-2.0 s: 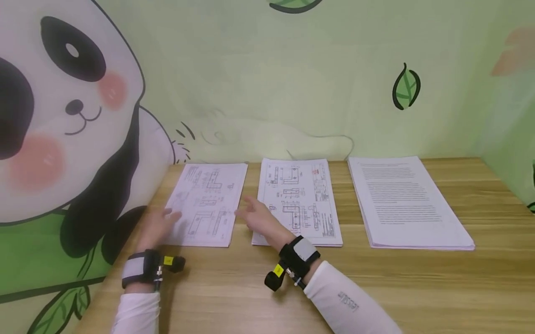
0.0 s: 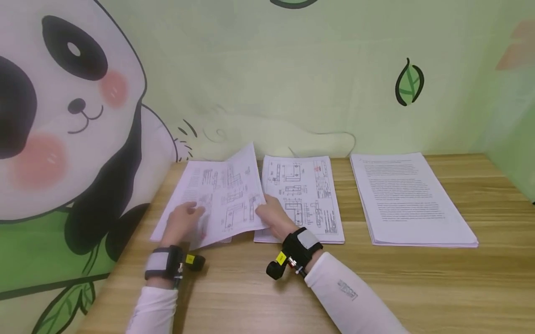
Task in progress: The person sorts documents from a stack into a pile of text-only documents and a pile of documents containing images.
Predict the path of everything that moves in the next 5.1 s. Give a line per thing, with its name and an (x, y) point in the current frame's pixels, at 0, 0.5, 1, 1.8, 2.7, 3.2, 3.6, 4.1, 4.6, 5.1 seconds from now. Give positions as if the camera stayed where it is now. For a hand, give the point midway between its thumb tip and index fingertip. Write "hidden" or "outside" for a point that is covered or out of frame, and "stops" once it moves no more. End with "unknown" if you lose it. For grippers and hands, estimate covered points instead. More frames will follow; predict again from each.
technical drawing sheet with red stamp: (229, 198) (240, 173) (275, 175) (297, 197) stops
text-only sheet: (187, 190) (187, 190) (187, 190) (187, 190) (187, 190) (187, 190) (187, 190) (187, 190) (209, 201) (205, 199)
left hand: (201, 201) (210, 189) (244, 187) (261, 202) (250, 195) (213, 193) (187, 198) (183, 204) (188, 205) (188, 203)
right hand: (253, 202) (268, 188) (305, 185) (326, 201) (322, 192) (281, 192) (250, 196) (235, 205) (240, 202) (236, 204)

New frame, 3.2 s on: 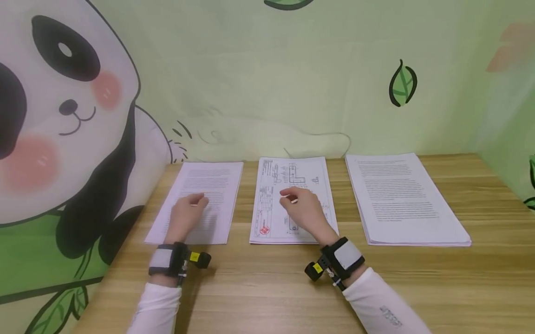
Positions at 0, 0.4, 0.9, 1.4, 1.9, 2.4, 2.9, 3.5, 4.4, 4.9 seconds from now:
text-only sheet: (196, 200) (196, 200) (196, 200) (202, 202) (201, 201) (213, 196) (223, 173) (265, 166) (352, 156) (389, 174)
left hand: (208, 194) (182, 200) (178, 205) (183, 207) (183, 205) (188, 201) (201, 189) (244, 185) (317, 190) (342, 204)
right hand: (277, 193) (246, 197) (231, 206) (236, 203) (231, 206) (238, 202) (255, 190) (299, 179) (380, 171) unknown

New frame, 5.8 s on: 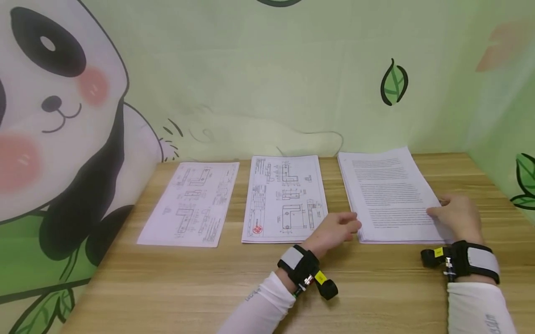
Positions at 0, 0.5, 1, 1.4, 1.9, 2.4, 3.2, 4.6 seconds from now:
left hand: (349, 214) (345, 207) (290, 186) (244, 186) (186, 195) (164, 208) (169, 205) unknown
right hand: (418, 201) (404, 185) (352, 173) (318, 175) (272, 178) (227, 201) (227, 204) unknown

